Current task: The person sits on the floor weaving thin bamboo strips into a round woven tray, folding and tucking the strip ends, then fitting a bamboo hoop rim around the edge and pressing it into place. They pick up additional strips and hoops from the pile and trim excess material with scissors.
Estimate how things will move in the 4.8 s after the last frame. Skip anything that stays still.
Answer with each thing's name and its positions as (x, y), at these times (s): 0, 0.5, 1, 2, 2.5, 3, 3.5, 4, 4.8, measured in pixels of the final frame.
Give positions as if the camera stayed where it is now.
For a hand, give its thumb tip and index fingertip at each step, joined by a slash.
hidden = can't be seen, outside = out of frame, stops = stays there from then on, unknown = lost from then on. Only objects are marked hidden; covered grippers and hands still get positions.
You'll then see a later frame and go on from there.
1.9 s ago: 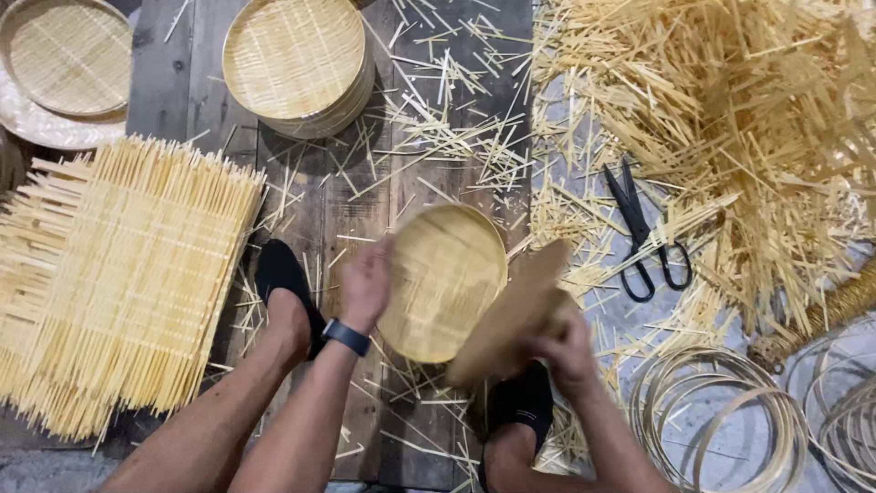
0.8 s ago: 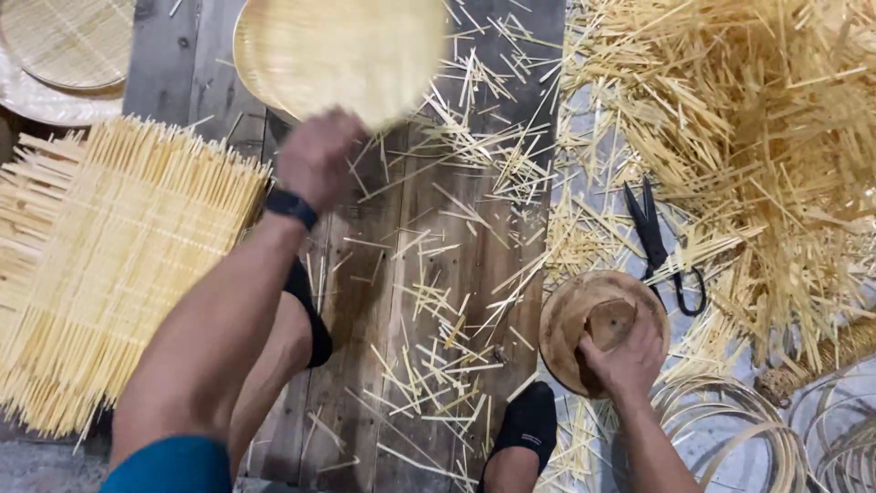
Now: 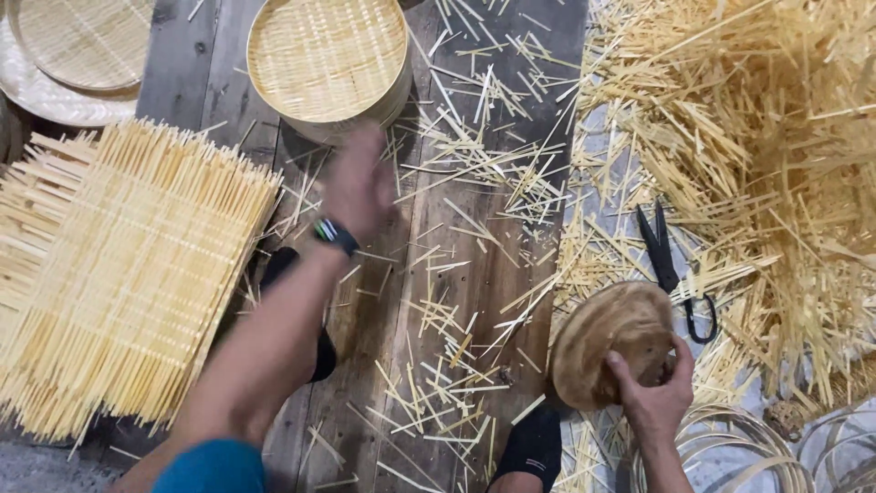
round wooden mold with handle: (612, 345) (469, 334) (476, 335) (479, 320) (479, 320) (479, 320) hidden hidden hidden
woven bamboo mat: (137, 274) (137, 274) (111, 289) (91, 269) (88, 236) (55, 132) (473, 315) stops
left hand: (386, 162)/(381, 129) (387, 282)/(384, 270) (218, 298)/(190, 279) (178, 306)/(147, 292) (79, 275)/(58, 280) (53, 268)/(43, 240) (440, 416)/(459, 386) (434, 343)/(400, 301) (458, 383)/(476, 328)
right hand: (607, 359)/(674, 336) (534, 328)/(526, 318) (528, 340)/(526, 337) (533, 349)/(527, 350) (535, 344)/(529, 344) (575, 355)/(558, 354) (571, 353)/(566, 357) (567, 353)/(595, 334) (521, 351)/(563, 322)

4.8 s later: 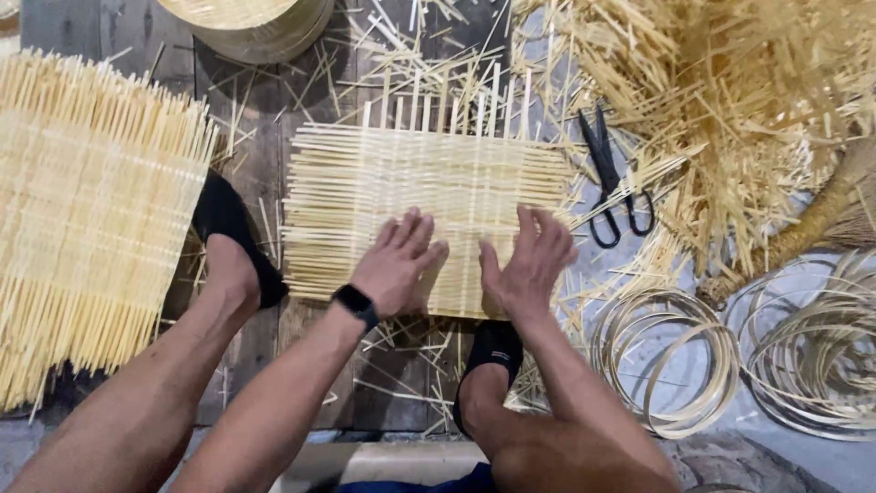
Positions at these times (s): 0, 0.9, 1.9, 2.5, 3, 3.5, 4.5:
woven bamboo mat: (431, 219) (429, 206) (434, 270) stops
bamboo hoop rim: hidden hidden (491, 137) outside (538, 410) (450, 280) (448, 218)
left hand: (428, 286)/(440, 232) (418, 266)/(452, 240) (478, 211)/(494, 186) (414, 234)/(413, 328) (425, 214)/(426, 306) (274, 172)/(304, 219) (376, 213)/(362, 198)
right hand: (485, 246)/(523, 211) (635, 352)/(686, 360) (461, 323)/(486, 213) (411, 383)/(436, 358) (432, 305)/(463, 290) (628, 176)/(575, 197) (527, 212)/(535, 202)

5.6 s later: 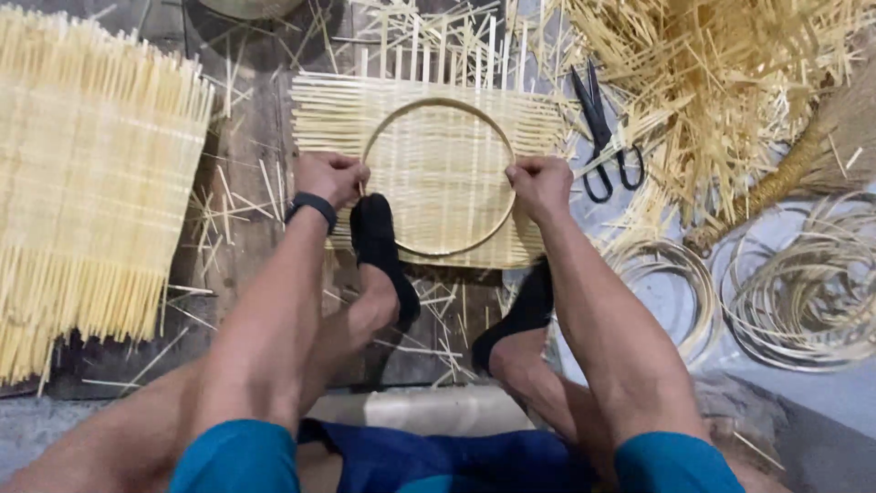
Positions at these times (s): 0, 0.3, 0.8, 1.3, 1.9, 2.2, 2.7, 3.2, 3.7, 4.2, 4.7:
round wooden mold with handle: hidden hidden hidden hidden hidden hidden hidden hidden (470, 154) (452, 160) (458, 161)
woven bamboo mat: (435, 171) (435, 171) (459, 148) (475, 156) (460, 160) (456, 172) (440, 178) (449, 201) (497, 111) (475, 117) (482, 136)
bamboo hoop rim: (438, 177) (436, 187) (456, 188) (460, 203) (455, 197) (451, 201) (439, 209) (444, 211) (470, 154) (452, 160) (458, 164)
black scissors: (601, 134) (601, 134) (601, 134) (601, 134) (601, 134) (601, 134) (601, 134) (601, 134) (623, 130) (590, 155) (610, 244)
left hand: (367, 171)/(359, 172) (362, 186)/(355, 182) (456, 114)/(457, 94) (462, 127)/(461, 121) (455, 112)/(446, 126) (450, 111)/(433, 131) (417, 128)/(413, 133) (433, 137)/(415, 126) (445, 197)/(456, 188) (464, 216)/(471, 129) (496, 183)/(447, 122)
right hand: (510, 174)/(517, 171) (511, 178)/(516, 173) (416, 254)/(426, 194) (418, 266)/(426, 214) (469, 120)/(471, 125) (481, 113)/(485, 116) (484, 130)/(486, 163) (517, 147)/(517, 150) (612, 182)/(614, 184) (573, 204)/(592, 190) (594, 279)/(618, 289)

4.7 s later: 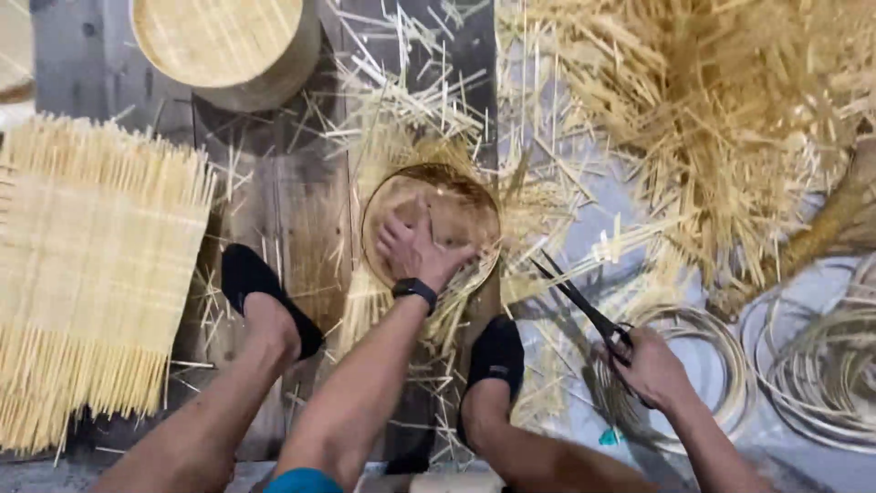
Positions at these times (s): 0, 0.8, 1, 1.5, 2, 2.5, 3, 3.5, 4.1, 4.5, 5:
round wooden mold with handle: (433, 233) (440, 245) (438, 242) (445, 250) (440, 258) (432, 258) stops
woven bamboo mat: (430, 240) (436, 249) (435, 248) (439, 253) (433, 260) stops
bamboo hoop rim: (433, 236) (439, 248) (438, 245) (445, 252) (440, 259) (432, 258) stops
black scissors: (602, 323) (526, 215) (532, 211) (482, 204) (490, 203) (481, 203) (495, 207) (516, 212) (546, 217) (522, 216) (500, 210)
left hand: (475, 252)/(418, 192) (478, 260)/(428, 200) (474, 270)/(435, 204) (469, 296)/(453, 217) (467, 266)/(411, 214) (452, 289)/(437, 212) (434, 292)/(450, 221) (436, 295)/(456, 239) (471, 272)/(399, 220) (453, 271)/(385, 226) (451, 271)/(414, 218)
right hand: (595, 348)/(626, 355) (550, 242)/(575, 227) (555, 242)/(577, 225) (546, 215)/(551, 205) (539, 206)/(549, 210) (530, 207)/(536, 195) (529, 215)/(542, 213) (539, 223)/(552, 216) (562, 227)/(577, 216) (541, 231)/(553, 216) (542, 241)/(547, 220)

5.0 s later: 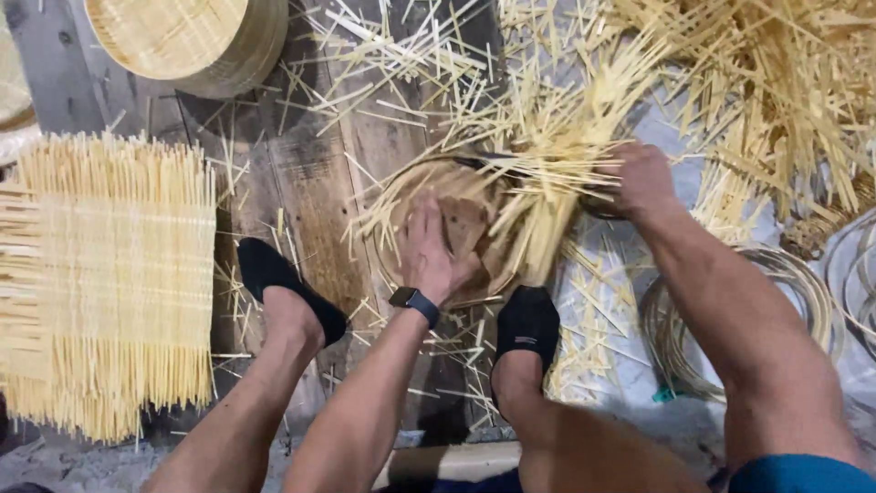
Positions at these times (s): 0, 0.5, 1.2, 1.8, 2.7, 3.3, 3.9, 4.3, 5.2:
round wooden mold with handle: (452, 230) (454, 234) (458, 243) (465, 254) (484, 246) (500, 256) (503, 241) (491, 208) (495, 233)
woven bamboo mat: (449, 230) (453, 234) (455, 244) (462, 254) (484, 246) (500, 256) (503, 240) (491, 207) (483, 219)
bamboo hoop rim: (452, 230) (453, 234) (455, 244) (462, 254) (484, 246) (500, 256) (503, 240) (491, 207) (494, 228)
black scissors: (520, 167) (526, 172) (498, 172) (777, 220) (683, 144) (668, 144) stops
left hand: (474, 240)/(427, 188) (469, 273)/(461, 196) (452, 273)/(481, 218) (460, 284)/(492, 235) (461, 159)/(452, 180) (481, 175)/(467, 169) (433, 224)/(426, 223) (459, 272)/(455, 274) (425, 233)/(440, 223)
right hand: (578, 194)/(583, 170) (541, 173)/(540, 166) (562, 188)/(566, 164) (771, 230)/(804, 226) (639, 206)/(664, 201) (560, 230)/(566, 230) (579, 245)/(578, 251) (550, 260)/(543, 257) (470, 278)/(517, 219)

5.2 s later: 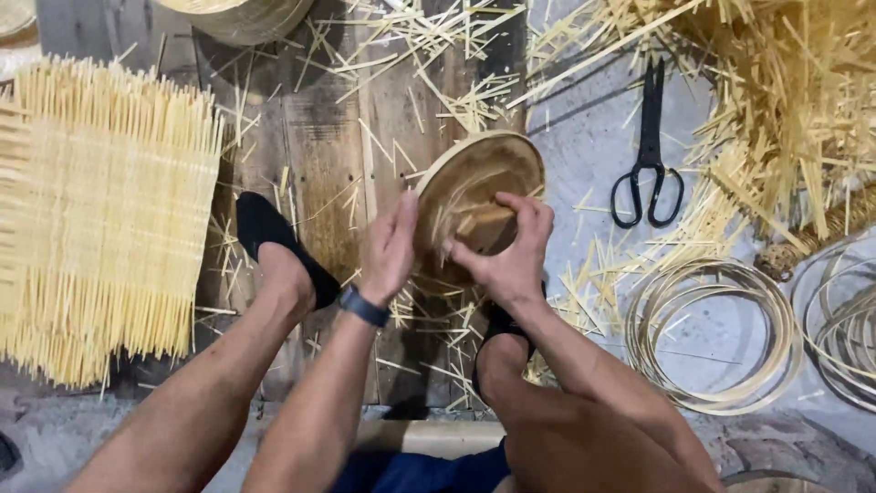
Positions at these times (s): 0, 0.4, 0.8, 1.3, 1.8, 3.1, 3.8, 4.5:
round wooden mold with handle: (479, 208) (514, 227) (617, 203) (612, 217) (604, 217) stops
woven bamboo mat: (465, 199) (421, 207) (414, 188) (423, 195) (426, 194) (445, 256) stops
bamboo hoop rim: (475, 208) (421, 207) (414, 188) (423, 195) (426, 194) (445, 256) stops
left hand: (415, 199)/(426, 197) (341, 209)/(367, 206) (363, 246)/(361, 233) (339, 192)/(329, 194) (345, 177)/(348, 200) (407, 189)/(416, 185) (407, 188)/(410, 189) (410, 192)/(416, 179)
right hand: (451, 247)/(501, 197) (543, 238)/(538, 187) (647, 232)/(634, 184) (591, 239)/(638, 199) (537, 214)/(554, 192) (519, 268)/(525, 241) (420, 186)/(420, 188) (420, 171)/(435, 194)

